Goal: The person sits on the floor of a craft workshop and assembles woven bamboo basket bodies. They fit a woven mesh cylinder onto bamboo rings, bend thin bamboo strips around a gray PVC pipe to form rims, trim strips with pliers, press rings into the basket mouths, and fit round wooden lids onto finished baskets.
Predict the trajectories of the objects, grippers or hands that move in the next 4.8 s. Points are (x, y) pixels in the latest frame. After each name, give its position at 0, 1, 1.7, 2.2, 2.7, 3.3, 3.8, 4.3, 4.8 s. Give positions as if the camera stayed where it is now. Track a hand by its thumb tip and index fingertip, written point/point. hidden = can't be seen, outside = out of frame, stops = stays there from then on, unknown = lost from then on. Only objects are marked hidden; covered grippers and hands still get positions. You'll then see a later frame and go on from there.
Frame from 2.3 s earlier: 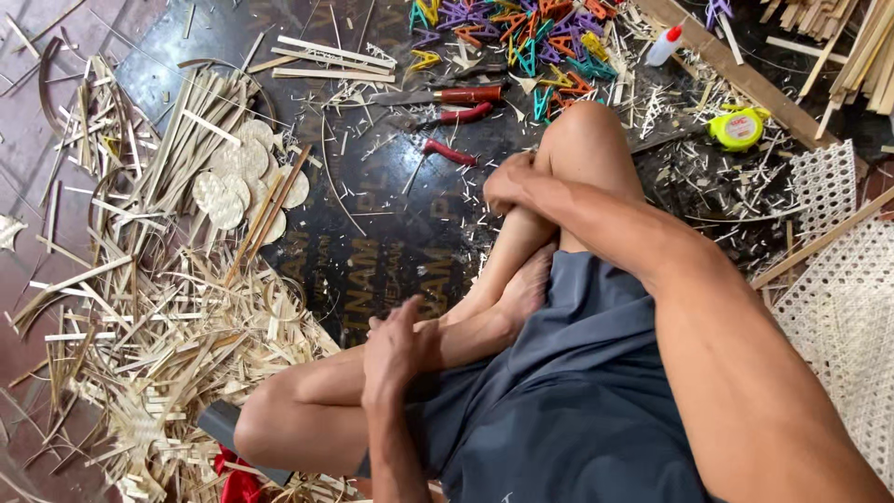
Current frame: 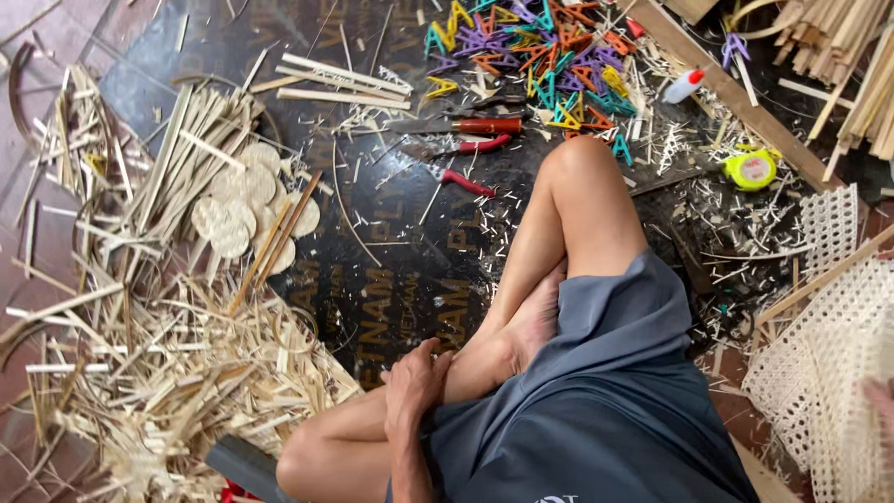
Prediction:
white woven mesh strip (basket body): hidden (727, 172) (338, 314) (361, 273) (396, 244) (357, 281) (320, 337) (327, 345) (330, 347)
dark metal scissors: (698, 272) (698, 272) hidden hidden (688, 283) (718, 269) (483, 293) (484, 284) (490, 290)
left hand: (448, 356)/(435, 342) (460, 329)/(455, 305) (411, 287)/(415, 279) (402, 266)/(411, 252) (435, 248)/(449, 242) (414, 264)/(427, 246) (383, 300)/(385, 268) (384, 311)/(378, 279) (395, 311)/(389, 280)

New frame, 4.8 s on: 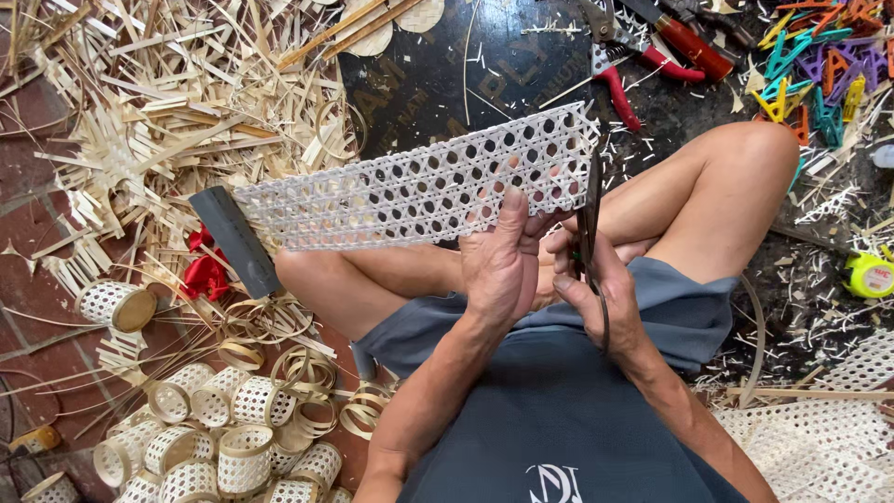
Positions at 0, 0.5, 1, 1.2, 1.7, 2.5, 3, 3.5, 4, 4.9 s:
white woven mesh strip (basket body): (416, 186) (420, 193) (449, 206) (451, 210) (466, 203) (534, 253) (330, 323) (342, 322) (328, 310) (307, 308)
dark metal scissors: (591, 231) (595, 225) (606, 223) (608, 224) (714, 210) hidden hidden hidden hidden hidden
left hand: (510, 195)/(517, 157) (520, 202)/(528, 169) (534, 218)/(542, 186) (536, 222)/(544, 192) (545, 222)/(563, 209) (535, 295)/(558, 252) (292, 296)/(280, 274) (324, 338)/(328, 305) (325, 360)/(312, 336) (334, 345)/(340, 332)
right hand: (560, 281)/(564, 225) (567, 271)/(569, 242) (574, 259)/(574, 236) (578, 256)/(577, 235) (675, 260)/(688, 233) (622, 310)/(615, 276) (414, 374)/(396, 363) (359, 288)/(352, 294) (360, 317)/(348, 301) (341, 320)/(348, 322)

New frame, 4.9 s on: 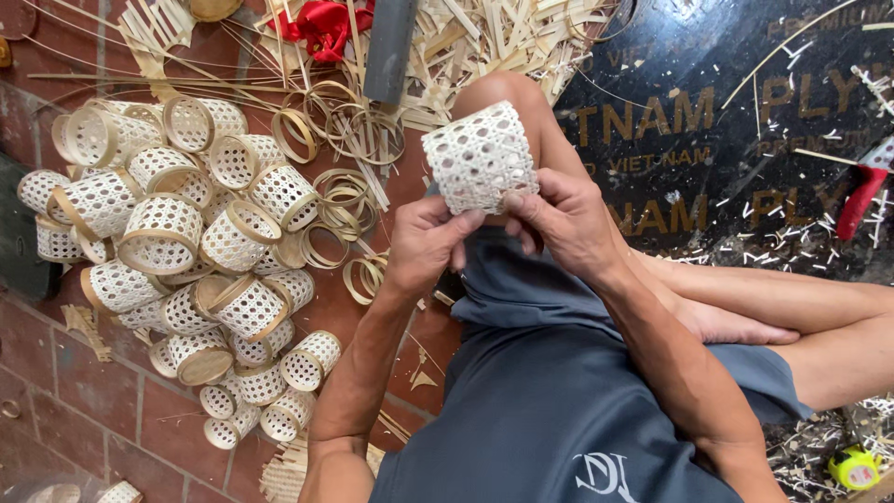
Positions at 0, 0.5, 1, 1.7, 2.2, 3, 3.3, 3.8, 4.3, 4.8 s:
white woven mesh strip (basket body): (481, 158) (486, 169) (448, 159) (427, 121) (438, 124) (493, 154) (481, 153) (475, 157) (477, 159) (470, 143)
left hand: (477, 215)/(487, 206) (471, 216)/(483, 197) (465, 213)/(468, 192) (454, 150)/(460, 133) (459, 155)/(467, 134) (512, 204)/(491, 93) (499, 208)/(481, 94) (495, 199)/(497, 104) (504, 193)/(489, 100) (507, 180)/(456, 79)
right hand: (513, 199)/(509, 204) (509, 207)/(496, 200) (510, 203)/(500, 194) (513, 150)/(512, 141) (512, 129)/(494, 105) (516, 152)/(510, 152) (515, 173)/(503, 173) (505, 171)/(489, 167) (524, 142)/(505, 139) outside

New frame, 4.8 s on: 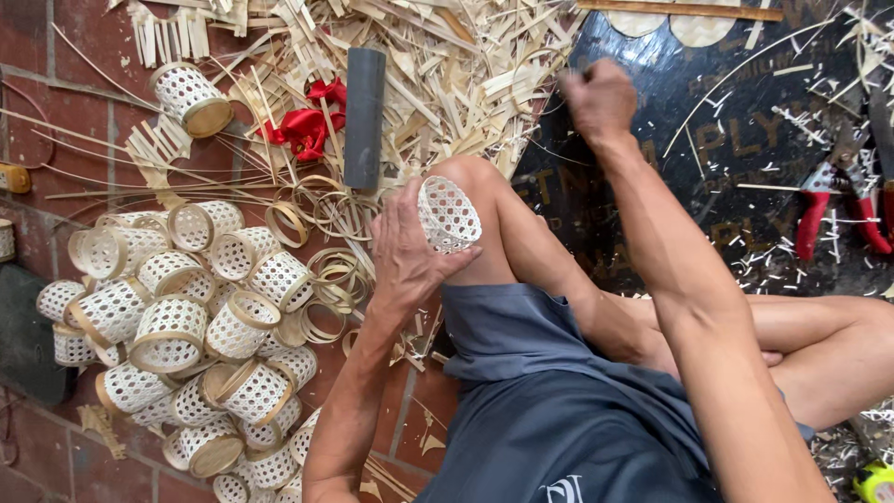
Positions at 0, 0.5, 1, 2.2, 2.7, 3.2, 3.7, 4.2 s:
white woven mesh strip (basket body): (443, 217) (443, 215) (443, 224) (535, 218) (664, 211) (649, 213) stops
bamboo rim ring: (542, 81) (552, 115) (445, 223) (547, 186) (677, 205) (636, 211) stops
bamboo rim ring: hidden hidden hidden hidden hidden (334, 279) (417, 246) (665, 280)
left hand: (477, 251)/(417, 176) (477, 255)/(408, 184) (475, 261)/(405, 200) (491, 237)/(490, 193) (620, 205)/(618, 185) (328, 282)/(333, 276) (417, 300)/(419, 287) (627, 294)/(643, 275)
right hand: (577, 67)/(587, 76) (550, 121)/(541, 112) (461, 207)/(443, 191) (587, 194)/(572, 191) (720, 202)/(715, 200) (744, 229)/(734, 227) (726, 233)/(722, 230) (701, 306)/(699, 285)

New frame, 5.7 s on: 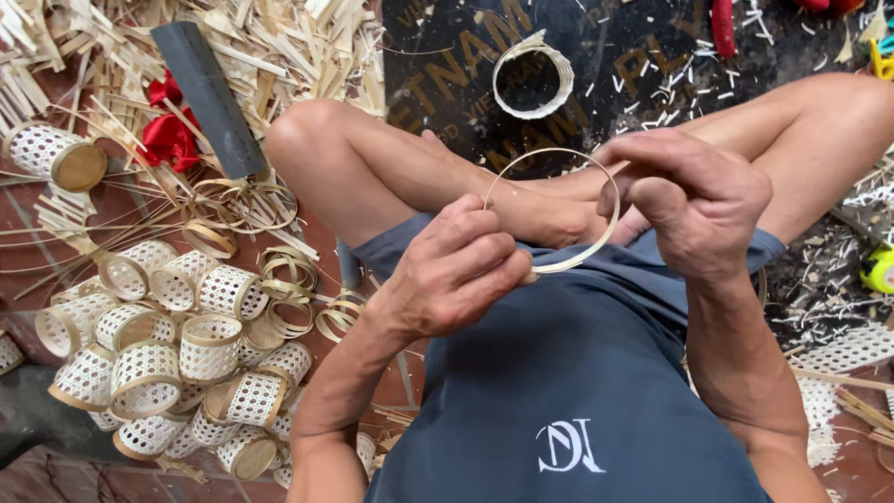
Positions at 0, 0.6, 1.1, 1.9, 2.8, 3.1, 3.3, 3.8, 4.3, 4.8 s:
bamboo rim ring: (550, 211) (539, 116) (531, 82) (534, 78) (541, 88) (540, 90) (543, 89) stops
left hand: (531, 270)/(524, 255) (510, 110)/(503, 86) (503, 70)/(500, 58) (522, 30)/(539, 42) (503, 83)/(503, 67) (502, 86)/(506, 74) (514, 91)/(504, 63) (507, 62)/(520, 34) (515, 59)/(520, 52) (523, 54)/(521, 59)
right hand: (632, 186)/(621, 146) (578, 84)/(575, 70) (563, 52)/(568, 46) (568, 44)/(570, 45) (570, 76)/(578, 59) (568, 74)/(575, 74) (564, 80)/(584, 57) (576, 53)/(578, 39) (572, 68)/(569, 58) (576, 66)/(576, 58)

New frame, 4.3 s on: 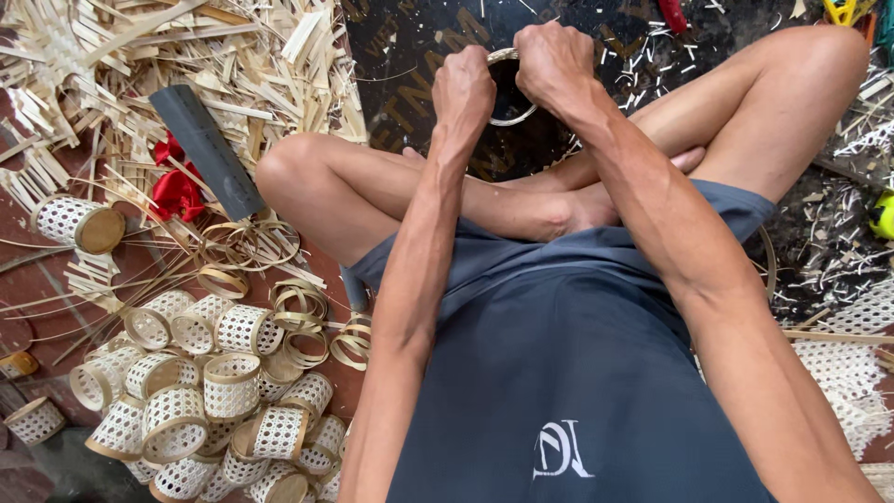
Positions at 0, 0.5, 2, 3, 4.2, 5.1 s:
white woven mesh strip (basket body): (508, 88) (508, 88) (499, 104) (505, 159) (505, 139) (468, 104)
bamboo rim ring: hidden hidden (488, 137) (479, 204) (481, 191) (419, 143)
bamboo rim ring: (508, 85) (508, 86) (515, 64) (533, 111) (526, 91) (512, 75)
left hand: (479, 68)/(483, 61) (485, 62)/(485, 68) (466, 81)/(473, 51) (480, 143)/(477, 91) (470, 113)/(474, 84) (461, 124)/(472, 98)
right hand: (535, 67)/(531, 59) (538, 66)/(537, 58) (608, 43)/outside (575, 153)/(570, 129) (605, 113)/(611, 120) (581, 90)/(590, 63)

